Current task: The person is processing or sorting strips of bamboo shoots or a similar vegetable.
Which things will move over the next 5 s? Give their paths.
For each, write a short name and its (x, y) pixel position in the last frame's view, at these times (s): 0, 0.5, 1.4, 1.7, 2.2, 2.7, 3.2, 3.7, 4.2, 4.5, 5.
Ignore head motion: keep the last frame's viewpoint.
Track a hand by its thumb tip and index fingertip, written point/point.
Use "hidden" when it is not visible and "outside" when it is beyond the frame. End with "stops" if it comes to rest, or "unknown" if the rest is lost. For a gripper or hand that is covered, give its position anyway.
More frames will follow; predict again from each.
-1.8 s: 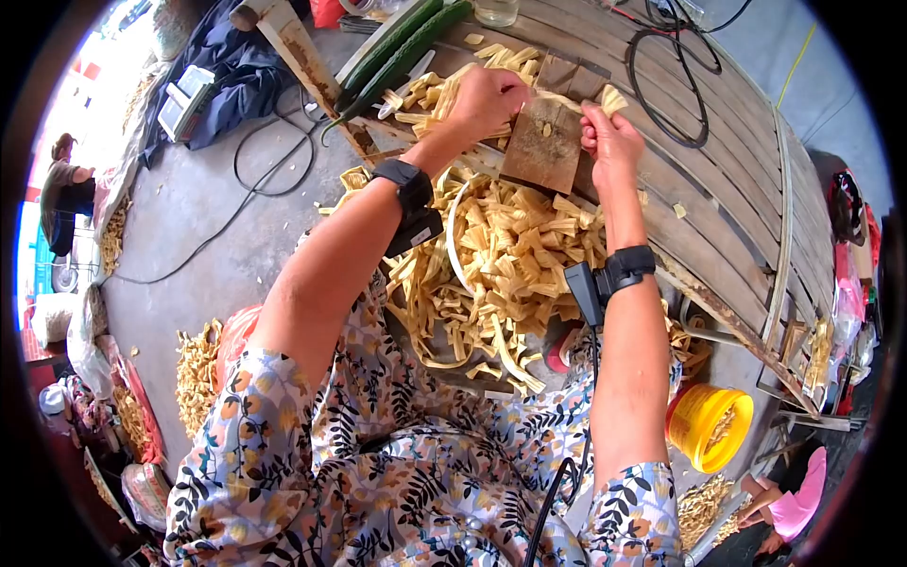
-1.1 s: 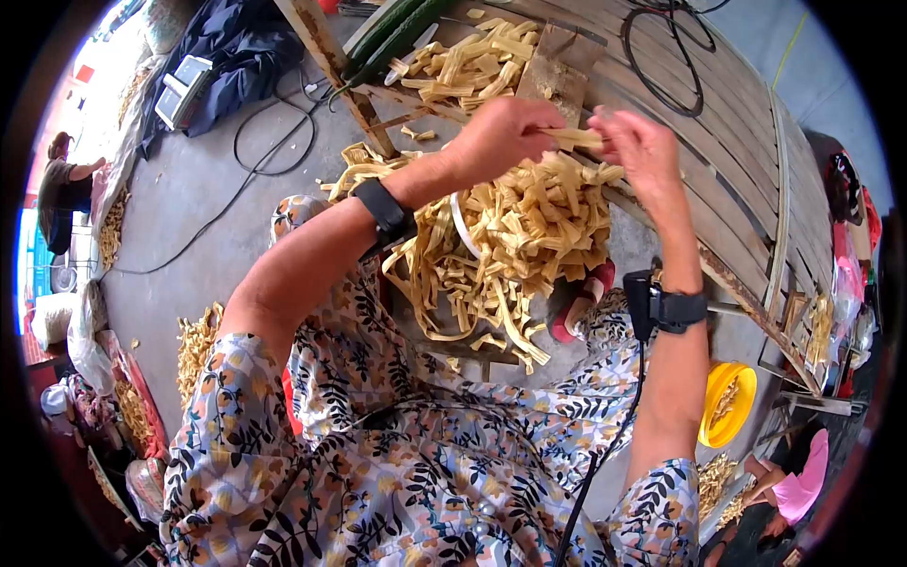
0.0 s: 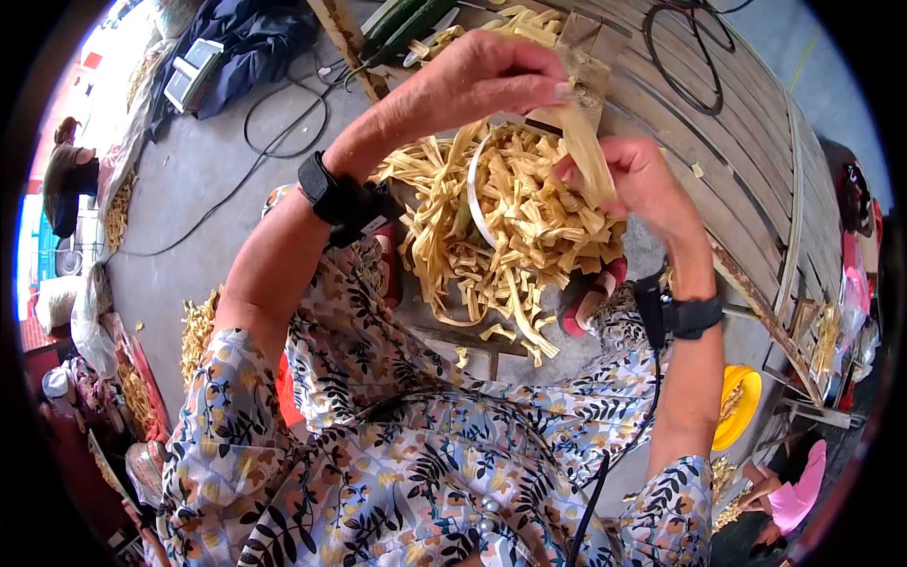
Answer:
long pale yellow strip: (584, 145) (571, 140) (576, 123) (592, 122) (581, 128) (584, 127) (592, 110) (591, 44) (465, 121) (570, 70) (586, 150)
short knotted yellow piece: hidden hidden hidden hidden hidden hidden hidden hidden (627, 86) (623, 167) hidden
left hand: (557, 92)/(568, 99) (567, 142)/(584, 170) (567, 103)/(566, 121) (568, 123)/(567, 146) (558, 121)/(555, 142) (554, 125)/(551, 145) (567, 119)/(559, 139) (559, 37)/(556, 39) (532, 41)/(527, 44) (558, 76)/(564, 72) (558, 140)/(555, 134)
right hand: (576, 166)/(563, 166) (551, 149)/(552, 120) (591, 119)/(591, 114) (628, 107)/(627, 101) (598, 113)/(592, 116) (607, 104)/(601, 115) (640, 88)/(630, 103) (653, 62)/(641, 74) (648, 87)/(641, 102) (637, 147)/(637, 158) (598, 147)/(597, 158)

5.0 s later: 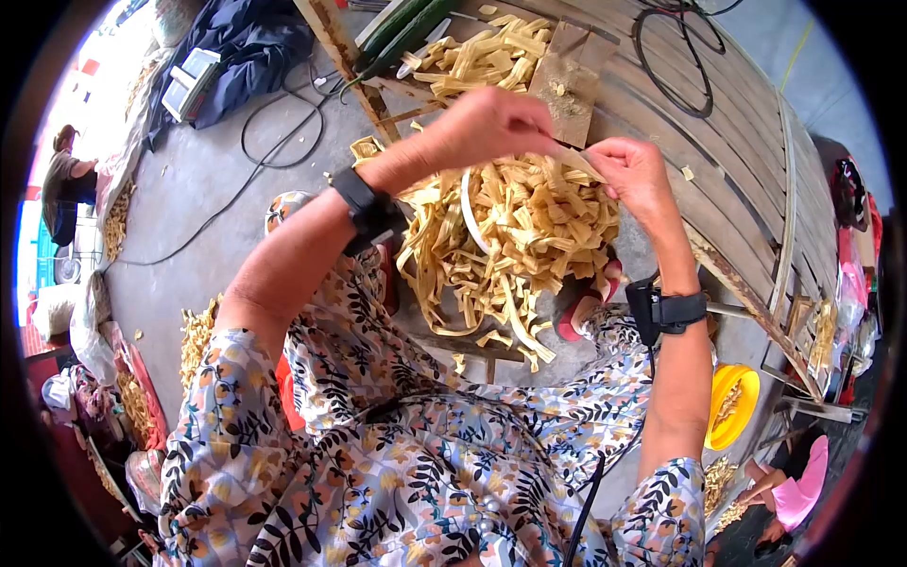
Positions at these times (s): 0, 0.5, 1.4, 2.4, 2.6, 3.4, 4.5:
long pale yellow strip: (572, 159) (562, 147) (558, 142) (564, 98) (572, 54) (555, 61) (576, 151)
left hand: (544, 150)/(541, 144) (558, 152)/(573, 183) (551, 125)/(552, 136) (532, 106)/(529, 121) (531, 56)/(534, 66) (537, 71)/(541, 78) (544, 132)/(552, 151)
right hand: (585, 155)/(583, 165) (548, 148)/(542, 125) (568, 129)/(571, 127) (608, 89)/(606, 94) (620, 61)/(618, 73) (613, 92)/(612, 111) (551, 155)/(529, 136)

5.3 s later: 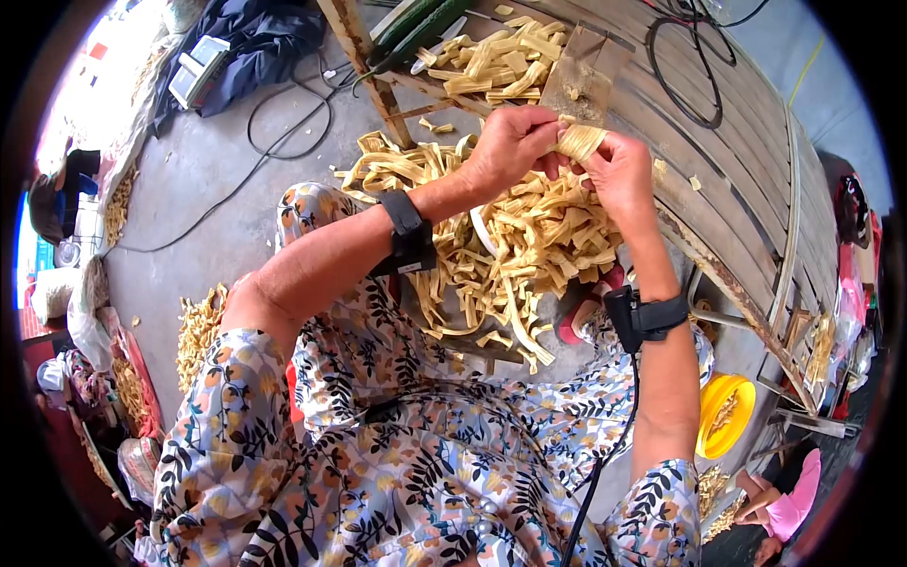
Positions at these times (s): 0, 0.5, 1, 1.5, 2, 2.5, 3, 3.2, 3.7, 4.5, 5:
long pale yellow strip: (578, 142) (561, 142) (561, 139) (595, 134) (593, 130) (595, 127) (589, 93) (592, 64) (590, 60) (564, 48) (590, 113)
left hand: (562, 126)/(571, 137) (559, 142)/(557, 142) (558, 107)/(564, 129) (574, 141)/(566, 147) (568, 133)/(573, 158) (563, 130)/(564, 156) (557, 93)/(551, 110) (562, 56)/(557, 64) (560, 53)/(552, 62) (548, 54)/(550, 67) (569, 118)/(574, 118)
right hand: (568, 146)/(567, 139) (565, 159)/(562, 152) (586, 134)/(587, 129) (624, 116)/(624, 125) (629, 118)/(621, 109) (584, 130)/(579, 127) (636, 93)/(633, 93) (638, 73)/(633, 77) (629, 67)/(625, 73) (626, 91)/(621, 100) (627, 96)/(621, 103)

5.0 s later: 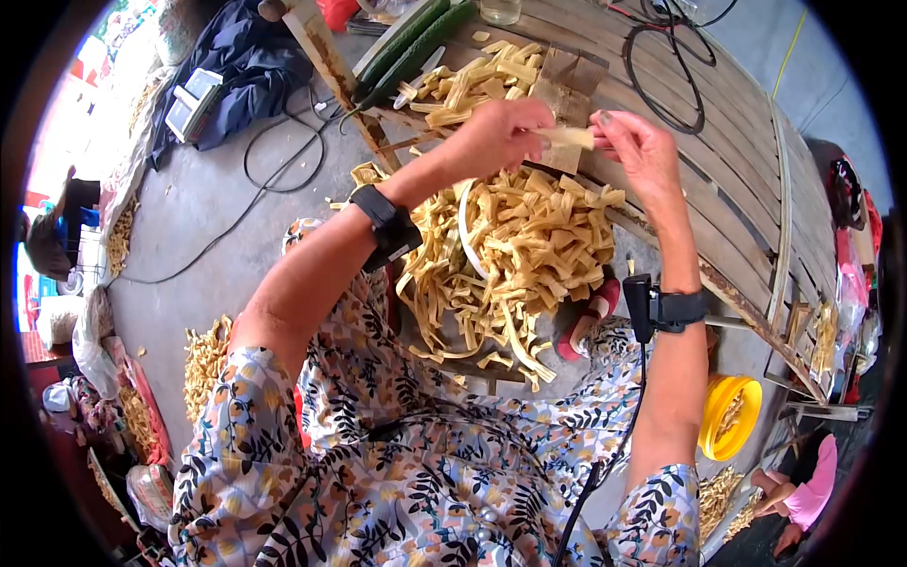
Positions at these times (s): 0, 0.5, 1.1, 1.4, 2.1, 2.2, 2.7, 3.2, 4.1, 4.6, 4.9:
long pale yellow strip: (564, 136) (552, 173) (549, 188) (562, 156) (543, 153) (537, 148) (574, 147) (589, 139) (577, 143) (565, 151) (565, 145)
left hand: (544, 143)/(549, 143) (532, 146)/(527, 142) (545, 192)/(564, 225) (544, 153)/(556, 162) (541, 162)/(538, 146) (535, 156)/(533, 142) (565, 134)/(558, 143) (555, 159)/(558, 168) (552, 155)/(550, 174) (538, 147)/(542, 168) (535, 156)/(532, 174)
right hand: (598, 116)/(594, 123) (563, 180)/(557, 185) (539, 196)/(530, 180) (558, 163)/(568, 143) (550, 165)/(551, 161) (546, 167)/(543, 158) (590, 124)/(589, 124) (617, 119)/(614, 119) (577, 135)/(575, 139) (595, 121)/(579, 137) (548, 156)/(547, 150)

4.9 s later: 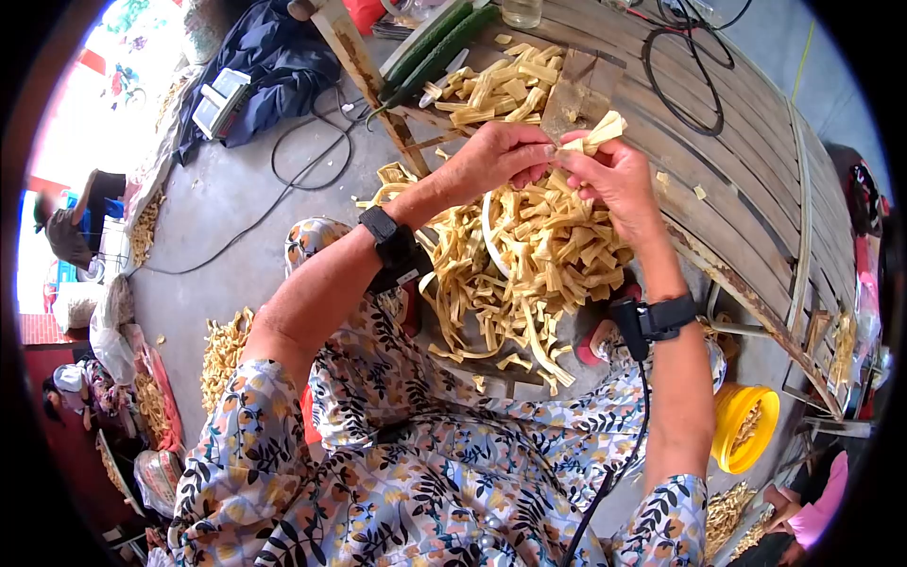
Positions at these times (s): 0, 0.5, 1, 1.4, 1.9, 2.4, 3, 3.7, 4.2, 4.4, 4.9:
long pale yellow strip: (584, 142) (564, 140) (588, 92) (589, 81) (587, 79) (544, 66) (491, 65) hidden hidden hidden hidden
short knotted yellow piece: hidden hidden hidden hidden hidden (635, 103) (558, 116) (596, 195) hidden hidden hidden
left hand: (554, 152)/(552, 170) (540, 141)/(545, 157) (557, 84)/(564, 80) (565, 76)/(567, 71) (561, 71)/(564, 68) (527, 59)/(535, 55) (465, 59)/(469, 51) (516, 122)/(516, 120) (472, 230)/(470, 230) (449, 277)/(449, 273) (463, 151)/(479, 156)
right hand: (567, 152)/(567, 147) (582, 140)/(576, 138) (627, 97)/(623, 103) (630, 90)/(623, 95) (627, 88)/(620, 92) (641, 99)/(629, 103) (566, 105)/(554, 117) (595, 205)/(611, 212) (594, 196)/(595, 188) (581, 211)/(581, 203) (539, 228)/(541, 211)

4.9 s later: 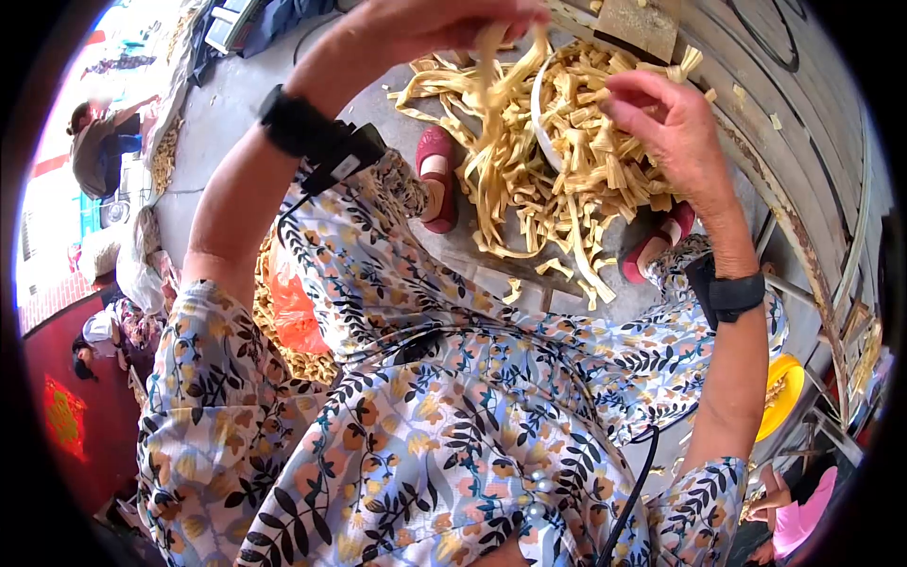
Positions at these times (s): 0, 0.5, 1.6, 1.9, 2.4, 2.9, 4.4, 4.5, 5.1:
long pale yellow strip: (492, 71) (608, 105) (539, 153) (595, 157) (618, 109) (636, 67) (644, 72) (659, 57) (635, 56)
left hand: (512, 4)/(532, 14) outside outside (263, 562)/(289, 534) unknown
right hand: (610, 104)/(611, 86) (637, 175)/(612, 171) (566, 182)/(581, 208) (583, 162)/(596, 191) (599, 136)/(605, 159) (636, 77)/(631, 57) (627, 63)/(626, 35) (657, 54)/(651, 22) (633, 76)/(629, 61)

